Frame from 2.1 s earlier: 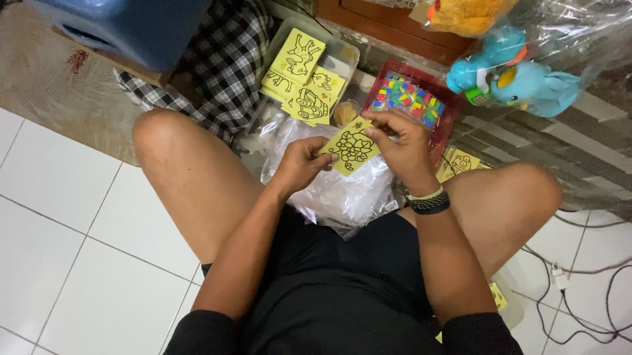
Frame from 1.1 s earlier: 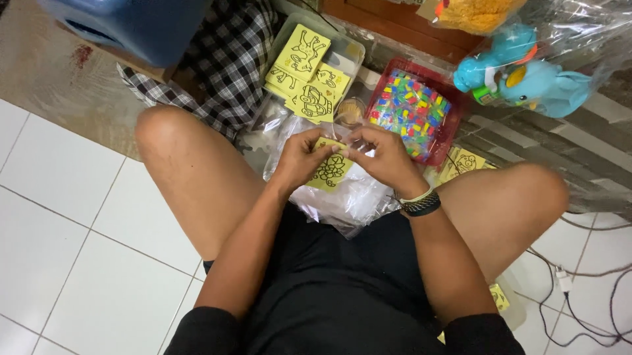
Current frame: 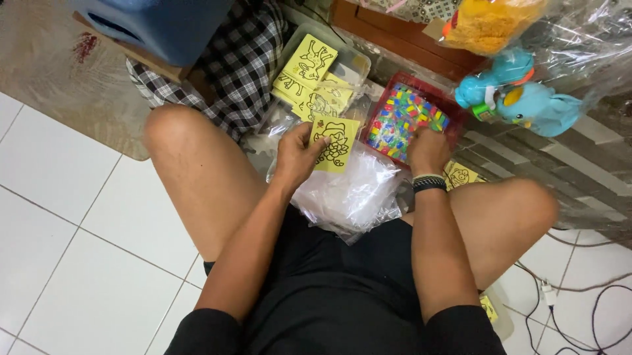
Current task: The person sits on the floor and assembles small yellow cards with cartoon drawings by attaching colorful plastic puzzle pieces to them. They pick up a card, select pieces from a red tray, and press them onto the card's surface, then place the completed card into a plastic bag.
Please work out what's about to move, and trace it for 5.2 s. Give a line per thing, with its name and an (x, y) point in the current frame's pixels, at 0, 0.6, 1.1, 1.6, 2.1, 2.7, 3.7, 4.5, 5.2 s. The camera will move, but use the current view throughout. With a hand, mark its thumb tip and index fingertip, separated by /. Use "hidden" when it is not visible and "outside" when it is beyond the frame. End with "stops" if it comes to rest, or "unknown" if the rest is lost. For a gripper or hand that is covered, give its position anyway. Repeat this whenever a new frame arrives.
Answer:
yellow card with flower drawing: (334, 144) (335, 144) (339, 150) (343, 154) (345, 156) (342, 154) (326, 134) (339, 143) (338, 145)
small clear plastic bag: (336, 134) (338, 134) (344, 141) (348, 146) (349, 148) (347, 146) (329, 122) (345, 132) (343, 135)
strip of colorful pieces: hidden (426, 117) (392, 114) (373, 126) (366, 137) (346, 150) (330, 126) (340, 149) (336, 152)
left hand: (328, 142)/(325, 137) (332, 143)/(329, 136) (334, 148)/(331, 141) (335, 155)/(338, 143) (337, 156)/(342, 147) (337, 154)/(340, 142) (321, 131)/(317, 118) (331, 144)/(333, 133) (330, 143)/(337, 125)
right hand: (416, 139)/(413, 136) (445, 107)/(442, 103) (407, 117)/(414, 117) (376, 129)/(378, 125) (382, 125)/(381, 122) (359, 134)/(362, 131) (357, 128)/(354, 130) (406, 102)/(406, 108) (400, 104)/(399, 109)

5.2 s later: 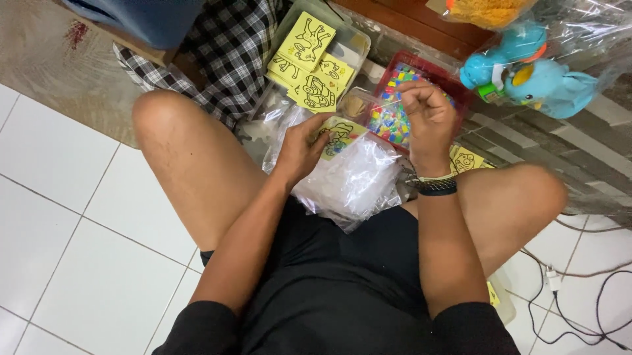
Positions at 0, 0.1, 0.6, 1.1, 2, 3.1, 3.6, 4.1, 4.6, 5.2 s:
small clear plastic bag: (346, 126) (346, 127) (350, 128) (348, 125) (345, 123) (347, 134) (339, 128) (340, 136) (345, 139) (343, 128)
strip of colorful pieces: (338, 144) (341, 146) (345, 147) (342, 144) (340, 139) (337, 163) (334, 152) (336, 157) (342, 160) (337, 149)
wooden toothpick: (386, 103) (389, 102) (369, 107) (372, 113) hidden hidden hidden hidden hidden hidden
left hand: (332, 135)/(339, 116) (333, 137)/(341, 113) (334, 139)/(344, 109) (334, 136)/(338, 111) (337, 133)/(335, 106) (338, 132)/(341, 116) (330, 120)/(329, 99) (331, 121)/(329, 113) (330, 129)/(329, 122) (325, 118)/(320, 114)
right hand: (404, 94)/(403, 100) (407, 93)/(407, 100) (371, 113)/(377, 113) (378, 105)/(380, 109) (370, 115)/(364, 113) (367, 112)/(364, 117) (354, 128)/(349, 115) (359, 122)/(355, 113) (363, 117)/(363, 115) (358, 122)/(367, 123)

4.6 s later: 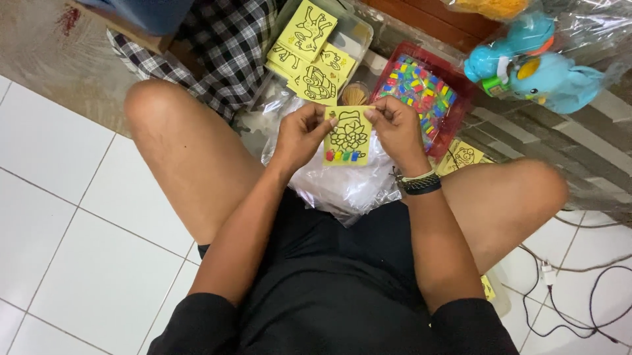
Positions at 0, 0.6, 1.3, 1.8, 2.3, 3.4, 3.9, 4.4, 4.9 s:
yellow card with flower drawing: (348, 135) (346, 123) (451, 101) (607, 298) (450, 300) (499, 291) (520, 301) hidden hidden
small clear plastic bag: (348, 134) (346, 123) (451, 101) (607, 298) (450, 300) (499, 291) (520, 301) hidden hidden
strip of colorful pieces: (345, 156) (340, 145) (428, 124) (588, 293) (437, 304) hidden hidden hidden hidden
left hand: (333, 123)/(332, 117) (328, 113)/(323, 109) (332, 119)/(334, 113) (351, 117)/(351, 110) (357, 132)/(357, 126) (335, 121)/(335, 123) (339, 148)/(342, 122) (344, 147)/(347, 139) (340, 133)/(345, 132)
right hand: (366, 112)/(366, 110) (361, 117)/(371, 118) (477, 112)/(485, 114) (618, 317)/(619, 327) (462, 318)/(461, 319) (481, 298)/(503, 282) (497, 284)/(515, 283) outside (376, 135)/(376, 130)

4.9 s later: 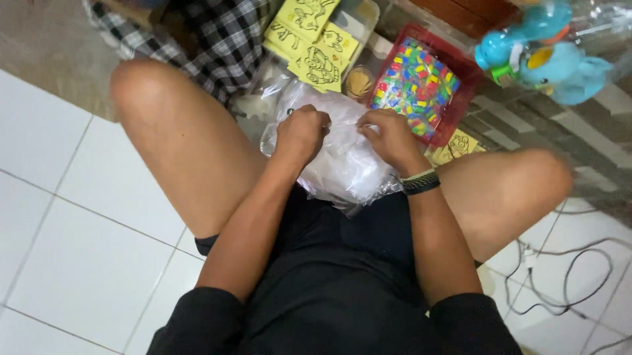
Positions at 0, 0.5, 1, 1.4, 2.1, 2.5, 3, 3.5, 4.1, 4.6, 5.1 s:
yellow card with car drawing: (319, 67) (319, 67) (319, 67) (319, 67) (319, 67) (319, 67) (319, 67) (319, 67) (319, 67) (378, 52) (437, 55)
small clear plastic bag: (338, 128) (342, 121) (349, 113) (355, 110) (357, 129) (351, 111) (353, 107) (349, 121) (277, 57) (287, 53) (334, 103)
left hand: (322, 129)/(327, 128) (326, 119)/(329, 113) (347, 116)/(349, 96) (345, 115)/(344, 104) (346, 117)/(348, 108) (347, 110)/(350, 101) (343, 112)/(343, 109) (347, 119)/(345, 116) (292, 76)/(286, 67) (297, 79)/(291, 70) (337, 101)/(332, 94)
right hand: (360, 133)/(359, 128) (358, 128)/(367, 103) (353, 119)/(354, 113) (381, 102)/(386, 103) (362, 130)/(365, 123) (361, 115)/(362, 112) (357, 117)/(365, 102) (354, 125)/(357, 115) (337, 104)/(330, 72) (392, 63)/(383, 61) (460, 69)/(494, 46)

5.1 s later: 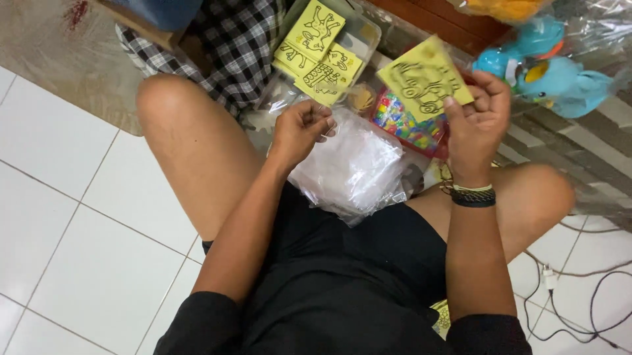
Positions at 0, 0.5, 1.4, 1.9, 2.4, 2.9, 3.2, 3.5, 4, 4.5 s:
yellow card with car drawing: (426, 80) (387, 113) (363, 138) (349, 137) (339, 150) (332, 154) (352, 138) (346, 139) (338, 121) (341, 121)
small clear plastic bag: (331, 123) (346, 152) (349, 156) (347, 140) (344, 143) (337, 147) (357, 128) (351, 131) (346, 108) (347, 108)
left hand: (333, 121)/(329, 115) (347, 147)/(348, 137) (345, 147)/(350, 139) (345, 136)/(346, 129) (342, 135)/(344, 125) (337, 131)/(340, 122) (345, 146)/(340, 137) (339, 147)/(339, 139) (335, 129)/(330, 124) (336, 128)/(330, 125)
right hand: (447, 94)/(479, 73) (415, 106)/(422, 95) (379, 116)/(374, 107) (381, 116)/(390, 89) (360, 130)/(363, 113) (347, 147)/(348, 132) (376, 120)/(375, 116) (367, 130)/(369, 123) (382, 141)/(386, 131) (394, 129)/(401, 113)

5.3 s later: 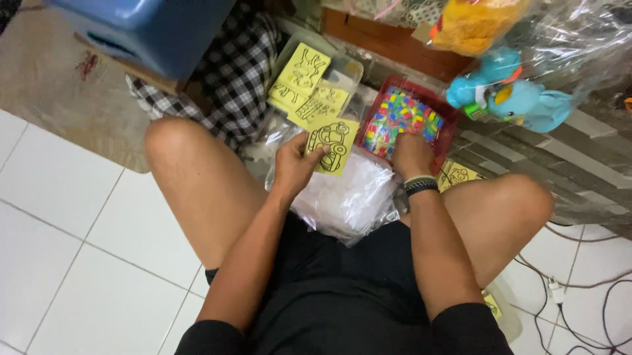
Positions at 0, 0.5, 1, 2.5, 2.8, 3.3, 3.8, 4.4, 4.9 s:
yellow card with car drawing: (331, 145) (329, 149) (339, 153) (327, 123) (321, 123) (321, 125) (329, 130) (346, 151) (348, 151)
small clear plastic bag: (336, 133) (332, 137) (346, 142) (331, 106) (325, 104) (325, 107) (332, 116) (353, 141) (354, 141)
strip of colorful pieces: hidden (413, 130) (404, 117) (338, 118) (333, 117) (332, 120) (339, 126) (354, 151) (357, 152)
wooden toothpick: hidden hidden hidden hidden hidden hidden (365, 110) (397, 119) (368, 132)
left hand: (328, 150)/(322, 148) (327, 154)/(322, 149) (332, 160)/(330, 153) (329, 130)/(322, 128) (324, 128)/(318, 127) (325, 130)/(318, 132) (330, 136)/(325, 136) (342, 157)/(339, 153) (344, 159)/(341, 153)
right hand: (399, 147)/(398, 146) (418, 131)/(419, 125) (409, 119)/(416, 111) (348, 130)/(345, 119) (349, 129)/(342, 123) (349, 125)/(348, 128) (370, 105)/(370, 107) (409, 115)/(414, 116) (372, 126)/(376, 121)

